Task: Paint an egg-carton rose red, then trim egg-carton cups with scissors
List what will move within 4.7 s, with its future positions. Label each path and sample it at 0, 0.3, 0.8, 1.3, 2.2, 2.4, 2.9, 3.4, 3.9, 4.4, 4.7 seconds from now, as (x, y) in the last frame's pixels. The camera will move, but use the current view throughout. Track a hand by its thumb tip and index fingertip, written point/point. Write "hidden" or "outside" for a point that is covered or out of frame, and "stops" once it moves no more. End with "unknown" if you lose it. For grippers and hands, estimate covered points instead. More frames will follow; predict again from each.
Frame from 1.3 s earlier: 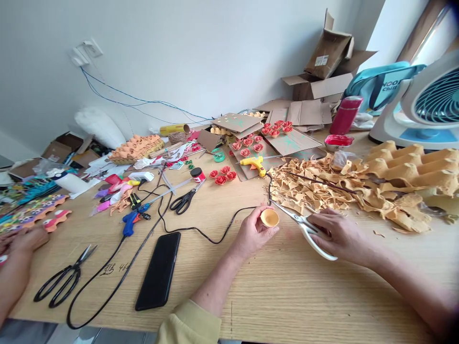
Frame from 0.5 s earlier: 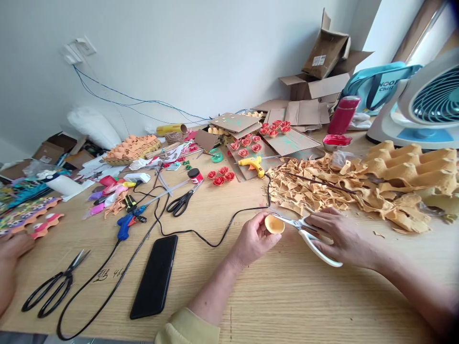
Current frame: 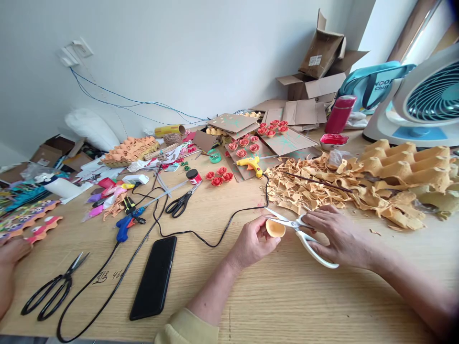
orange egg-carton cup: (275, 228) (276, 228) (275, 230) (277, 231) (270, 225) (270, 223) (266, 217) (260, 215) (259, 214) (253, 211) (252, 212)
white-handled scissors: (303, 231) (304, 231) (302, 231) (304, 233) (311, 228) (312, 223) (307, 220) (306, 223) (306, 223) (313, 218) (305, 217)
left hand: (282, 240)/(284, 225) (281, 241)/(283, 226) (281, 242)/(285, 228) (281, 242)/(286, 229) (278, 240)/(276, 218) (280, 237)/(277, 217) (274, 228)/(266, 210) (269, 223)/(260, 208) (267, 221)/(260, 205) (260, 217)/(253, 204) (258, 217)/(252, 204)
right hand: (302, 240)/(310, 238) (304, 241)/(314, 241) (303, 241)/(312, 239) (304, 241)/(314, 242) (308, 229)/(308, 246) (309, 220)/(306, 238) (301, 230)/(306, 238) (300, 231)/(308, 239) (301, 231)/(309, 238) (306, 224)/(312, 229) (304, 224)/(310, 230)

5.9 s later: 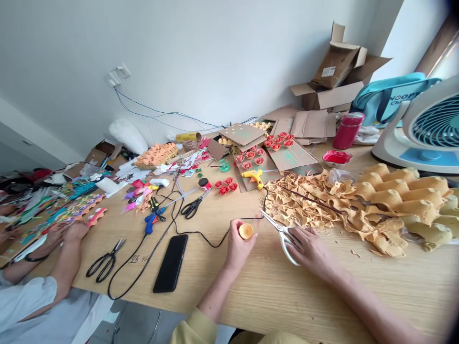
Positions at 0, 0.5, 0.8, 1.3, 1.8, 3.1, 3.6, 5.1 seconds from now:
orange egg-carton cup: (246, 231) (252, 220) (251, 219) (249, 218) (254, 222) (257, 223) (260, 226) (255, 221)
left hand: (254, 234)/(244, 225) (261, 226)/(255, 212) (258, 224)/(255, 212) (252, 224)/(255, 214) (261, 228)/(256, 214) (262, 231)/(258, 219) (263, 235)/(259, 221) (259, 229)/(254, 216)
right hand: (286, 243)/(287, 243) (279, 232)/(282, 233) (275, 234)/(280, 236) (277, 234)/(276, 248) (277, 234)/(281, 242) (281, 241)/(282, 238) (281, 243)/(282, 238) (281, 240)/(286, 242)

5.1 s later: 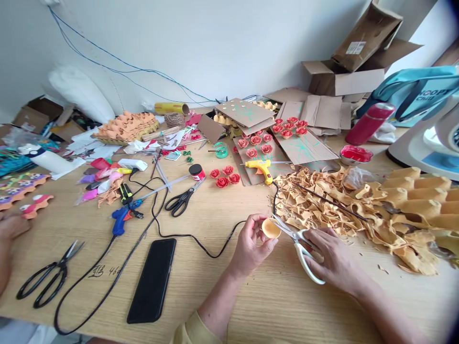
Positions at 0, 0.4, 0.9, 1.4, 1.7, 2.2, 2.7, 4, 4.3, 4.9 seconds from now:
orange egg-carton cup: (271, 228) (262, 222) (265, 223) (261, 222) (266, 224) (268, 221) (266, 225) (263, 228) (266, 229) (272, 234)
white-handled scissors: (298, 241) (300, 239) (300, 237) (302, 238) (305, 238) (314, 222) (324, 227) (292, 244) stops
left hand: (277, 239)/(268, 221) (267, 231)/(258, 216) (268, 233)/(262, 217) (269, 230)/(260, 213) (273, 233)/(263, 217) (267, 231)/(265, 213) (270, 233)/(266, 216) (275, 234)/(264, 221) (277, 236)/(266, 223) (282, 242)/(270, 230)
right hand: (300, 251)/(306, 252) (300, 249)/(305, 247) (301, 246)/(303, 243) (304, 245)/(306, 247) (305, 244)/(307, 248) (311, 232)/(314, 230) (325, 238)/(331, 230) (294, 256)/(292, 248) (292, 255)/(294, 250) (292, 257)/(291, 243)

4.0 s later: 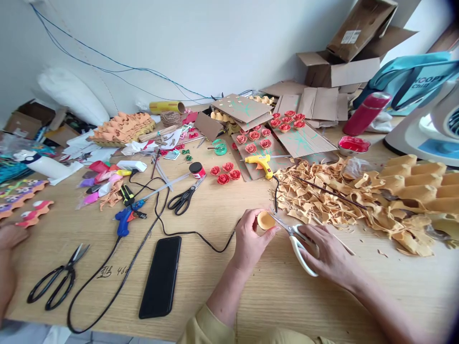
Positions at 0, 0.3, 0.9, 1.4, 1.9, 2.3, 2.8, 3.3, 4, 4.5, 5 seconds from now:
orange egg-carton cup: (266, 221) (270, 222) (275, 226) (277, 228) (277, 226) (272, 224) (266, 220) (265, 217) (272, 222) (276, 225) (277, 228)
white-handled scissors: (295, 235) (294, 234) (294, 234) (298, 237) (304, 233) (303, 233) (305, 232) (304, 232) (300, 234) stops
left hand: (278, 226)/(267, 214) (280, 228)/(269, 216) (286, 234)/(274, 222) (288, 236)/(276, 223) (286, 235)/(277, 221) (285, 231)/(275, 215) (278, 227)/(267, 213) (277, 225)/(267, 209) (280, 233)/(276, 214) (284, 235)/(279, 219) (282, 239)/(283, 222)
right hand: (297, 246)/(295, 239) (296, 245)/(297, 240) (295, 247)/(294, 234) (298, 248)/(303, 245) (303, 242)/(310, 247) (302, 242)/(307, 243) (305, 241)/(307, 241) (304, 242)/(306, 241) (300, 245)/(301, 239) (300, 246)/(305, 246) (300, 247)/(303, 243)

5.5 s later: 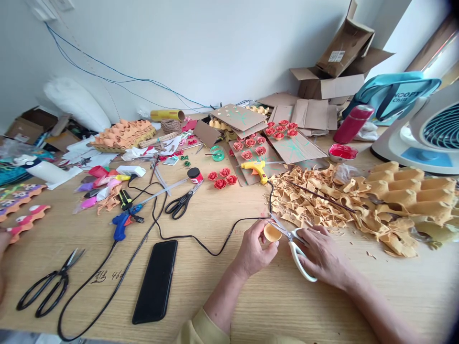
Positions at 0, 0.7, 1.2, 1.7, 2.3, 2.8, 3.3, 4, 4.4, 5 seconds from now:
orange egg-carton cup: (272, 232) (272, 235) (253, 218) (236, 202) (235, 202) (237, 202) (257, 215) (263, 220) (270, 225) (276, 229)
white-handled scissors: (294, 240) (297, 243) (296, 234) (298, 229) (299, 225) (301, 226) (299, 234) (295, 236) stops
left hand: (276, 244)/(279, 228) (275, 245)/(279, 233) (258, 225)/(255, 211) (240, 207)/(235, 197) (237, 211)/(233, 196) (236, 210)/(238, 193) (263, 221)/(258, 207) (270, 228)/(263, 209) (274, 233)/(271, 217) (280, 238)/(277, 224)
right hand: (293, 251)/(298, 249) (297, 250)/(305, 255) (296, 242)/(303, 246) (299, 239)/(307, 241) (301, 235)/(306, 234) (301, 237)/(303, 229) (300, 244)/(299, 240) (297, 247)/(295, 244) (294, 249)/(291, 240) (295, 249)/(297, 246)

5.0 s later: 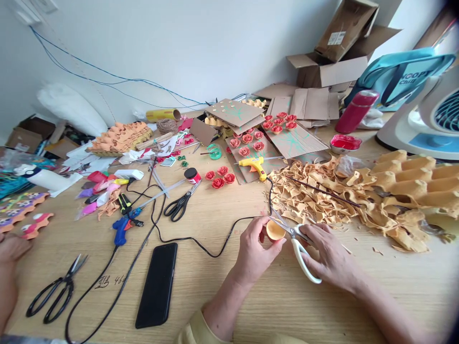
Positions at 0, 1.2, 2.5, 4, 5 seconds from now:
orange egg-carton cup: (275, 229) (272, 228) (273, 229) (267, 223) (262, 226)
white-handled scissors: (296, 237) (299, 240) (300, 243) (309, 232) (301, 242)
left hand: (280, 238)/(277, 224) (276, 240)/(274, 219) (276, 242)/(275, 221) (275, 232)/(267, 214) (270, 232)/(263, 213)
right hand: (296, 248)/(299, 245) (299, 249)/(298, 244) (300, 249)/(309, 257) (310, 241)/(302, 248) (298, 250)/(299, 256)

